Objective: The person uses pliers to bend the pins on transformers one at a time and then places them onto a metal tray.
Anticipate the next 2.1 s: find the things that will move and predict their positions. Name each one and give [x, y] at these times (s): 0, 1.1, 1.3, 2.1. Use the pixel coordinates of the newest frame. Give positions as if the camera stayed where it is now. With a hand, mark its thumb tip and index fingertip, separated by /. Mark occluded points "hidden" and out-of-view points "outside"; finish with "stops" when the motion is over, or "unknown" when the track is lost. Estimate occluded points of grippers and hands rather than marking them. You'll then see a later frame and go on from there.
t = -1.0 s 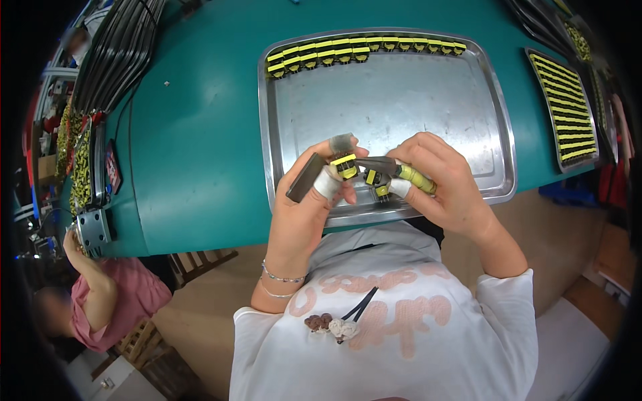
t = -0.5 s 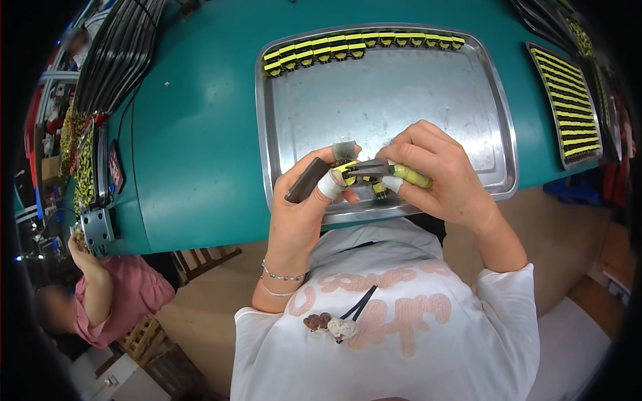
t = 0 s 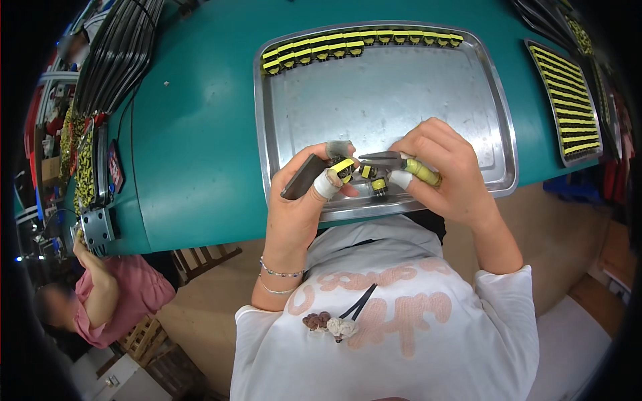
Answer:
pliers with yellow-wrapped handles: [403, 164] [401, 173] [393, 174] [395, 162]
small yellow and black transformer: [343, 169] [345, 173] [345, 174] [365, 178]
dark flat rectangular block: [303, 177] [309, 195] [310, 195] [322, 189]
left hand: [342, 177]/[342, 145] [362, 186]/[343, 161] [361, 186]/[341, 161] [346, 169]/[352, 147]
right hand: [411, 176]/[400, 159] [407, 186]/[400, 165] [401, 188]/[395, 168] [383, 185]/[363, 163]

